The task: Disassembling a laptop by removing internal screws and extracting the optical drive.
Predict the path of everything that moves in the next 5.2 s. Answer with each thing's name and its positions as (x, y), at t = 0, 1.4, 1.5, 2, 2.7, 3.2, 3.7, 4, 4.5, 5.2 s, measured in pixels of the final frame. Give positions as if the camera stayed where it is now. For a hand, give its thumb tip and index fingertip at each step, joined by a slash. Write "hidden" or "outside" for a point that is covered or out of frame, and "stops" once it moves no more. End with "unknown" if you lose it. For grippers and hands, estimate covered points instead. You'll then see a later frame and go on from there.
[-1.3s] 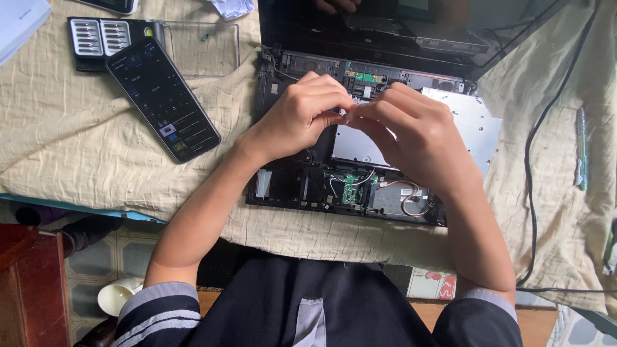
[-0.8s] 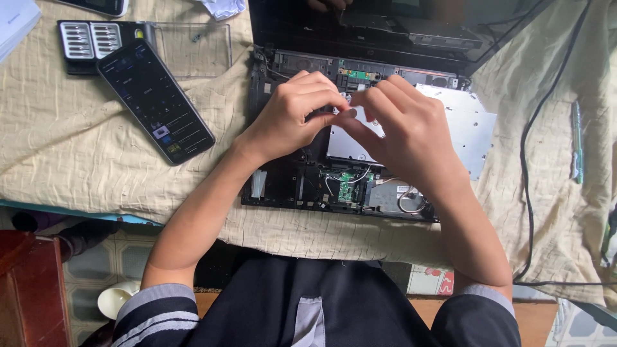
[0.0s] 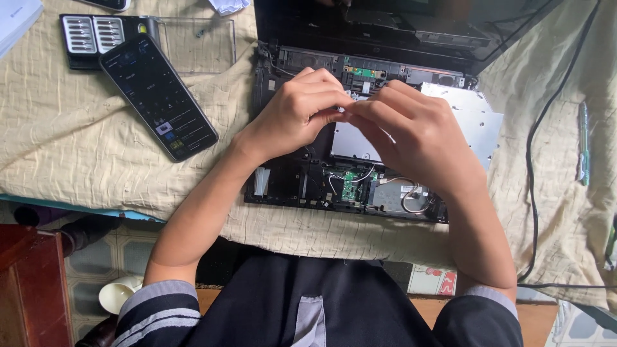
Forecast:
left hand: (348, 118)/(353, 110) (354, 115)/(350, 109) (350, 116)/(354, 108) (356, 118)/(352, 110) (362, 130)/(359, 97) (354, 117)/(354, 107) (349, 112)/(349, 110) (363, 116)/(351, 105) (350, 111)/(353, 106) (353, 113)/(350, 107)
right hand: (351, 113)/(353, 108) (358, 107)/(354, 97) (360, 108)/(358, 102) (351, 109)/(360, 102) (358, 103)/(365, 102) (352, 103)/(363, 105) (353, 109)/(351, 99) (365, 108)/(357, 102) (351, 102)/(365, 109) (362, 101)/(362, 102)

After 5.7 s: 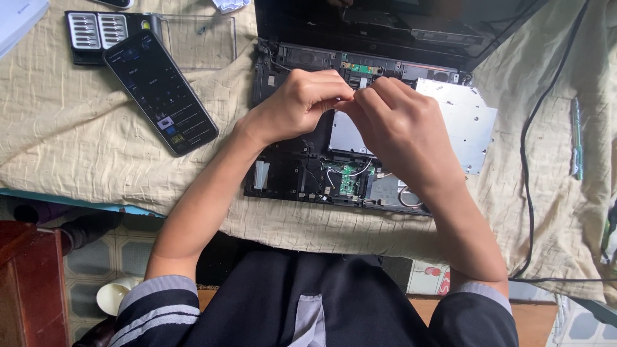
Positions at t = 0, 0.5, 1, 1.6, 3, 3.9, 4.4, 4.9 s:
silver precision screwdriver: hidden hidden (394, 104) (468, 83) (461, 110) (481, 95) (549, 120) (521, 132)
left hand: (339, 103)/(352, 101) (361, 114)/(350, 104) (351, 103)/(363, 84) (348, 106)/(362, 79) (358, 154)/(376, 79) (360, 159)/(377, 105) (349, 158)/(374, 106) (359, 159)/(362, 116)
right hand: (346, 100)/(364, 108) (352, 96)/(367, 102) (365, 95)/(372, 92) (488, 96)/(506, 81) (467, 106)/(465, 100) (500, 102)/(506, 91) (585, 122)/(575, 108) (495, 126)/(498, 113)

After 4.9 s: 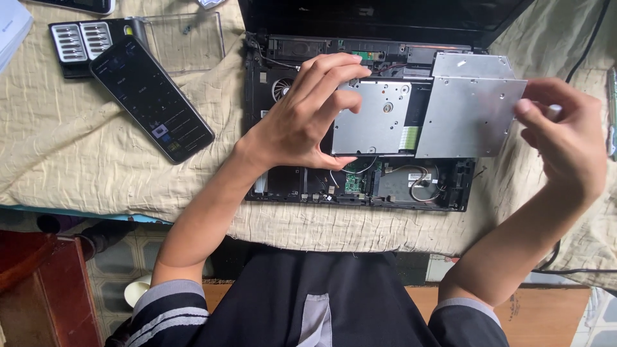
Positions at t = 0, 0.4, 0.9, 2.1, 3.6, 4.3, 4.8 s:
silver optical drive: (424, 114) (434, 114) (451, 116) (421, 103) (432, 97) (440, 104) (447, 102)
silver precision screwdriver: (548, 112) (565, 111) (585, 101) (516, 110) (549, 118) (563, 131) (572, 140)
left hand: (359, 152)/(355, 108) (358, 155)/(353, 110) (355, 131)/(357, 98) (361, 131)/(349, 128) (351, 122)/(345, 114) (330, 92)/(322, 72) (342, 110)/(334, 117)
right hand: (516, 107)/(520, 91) (527, 101)/(541, 55) (545, 94)/(563, 50) (471, 90)/(509, 65) (511, 88)/(556, 79) (545, 149)/(553, 129) (532, 155)/(562, 109)

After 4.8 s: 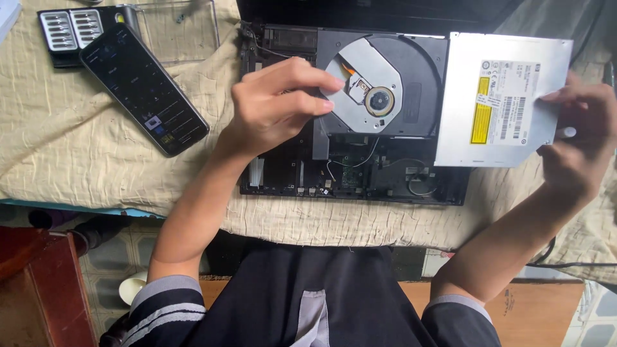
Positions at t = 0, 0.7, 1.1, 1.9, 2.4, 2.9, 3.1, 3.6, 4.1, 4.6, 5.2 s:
silver optical drive: (442, 94) (457, 112) (452, 92) (420, 102) (409, 99) (405, 96) (405, 96) (405, 96) (405, 96) (425, 99) (444, 102)
silver precision screwdriver: (567, 133) (588, 140) (581, 132) (555, 125) (561, 126) (536, 47) (376, 22) (276, 5) (438, 66) (544, 106) hidden
left hand: (333, 101)/(325, 109) (329, 119)/(329, 129) (313, 91)/(319, 102) (324, 91)/(325, 48) (323, 92)/(317, 46) (322, 84)/(323, 46) (323, 87)/(326, 49) (328, 90)/(325, 47) (330, 92)/(329, 47) (332, 101)/(329, 44) (345, 110)/(350, 126)
right hand: (526, 149)/(557, 102) (558, 139)/(580, 117) (553, 121)/(583, 93) (518, 108)/(545, 66) (560, 109)/(562, 73) (572, 26)/(531, 31) outside/(336, 3) outside/(302, 20) (576, 14)/(563, 63) (508, 102)/(514, 86) (540, 104)/(543, 124)

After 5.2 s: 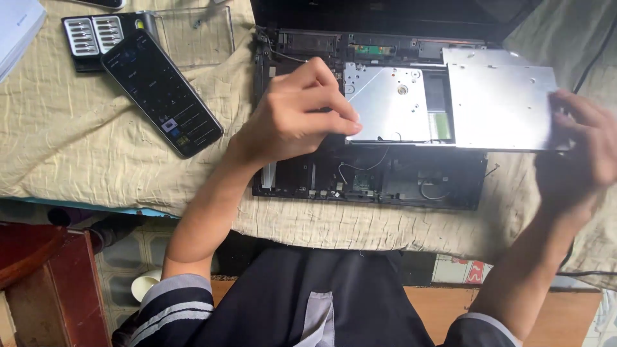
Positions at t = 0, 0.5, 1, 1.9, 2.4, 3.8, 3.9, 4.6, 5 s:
silver optical drive: (450, 104) (436, 90) (430, 87) (426, 90) stops
silver precision screwdriver: hidden hidden (449, 49) (432, 45) (429, 47) (417, 48) (414, 52) stops
left hand: (350, 112)/(355, 129) (357, 94)/(349, 107) (357, 143)/(373, 83) (353, 130)/(370, 88) (354, 131)/(369, 89) (352, 130)/(367, 88) stops
right hand: (554, 107)/(557, 127) (611, 79)/(603, 87) (430, 40)/(434, 55) (423, 19)/(432, 33) (417, 22)/(430, 31) (411, 40)/(421, 33) (410, 35)/(413, 15) (412, 34)/outside (411, 41)/(410, 11)

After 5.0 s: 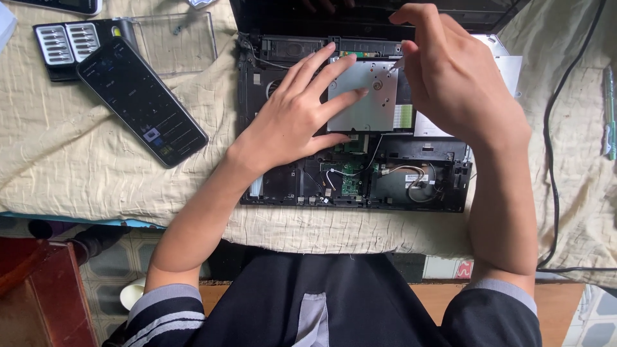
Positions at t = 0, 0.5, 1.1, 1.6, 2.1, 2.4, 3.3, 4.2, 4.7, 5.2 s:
silver precision screwdriver: (407, 56) (409, 56) (411, 55) (413, 46) (427, 38) (422, 53) (415, 55) (416, 59) stops
right hand: (407, 46)/(407, 16) (412, 50)/(408, 20) (408, 27)/(417, 10) (400, 33)/(403, 21) (436, 21)/(432, 16) (421, 29)/(423, 35) (417, 32)/(423, 38) (427, 54)/(415, 32) (427, 49)/(419, 31) (424, 47)/(415, 34)

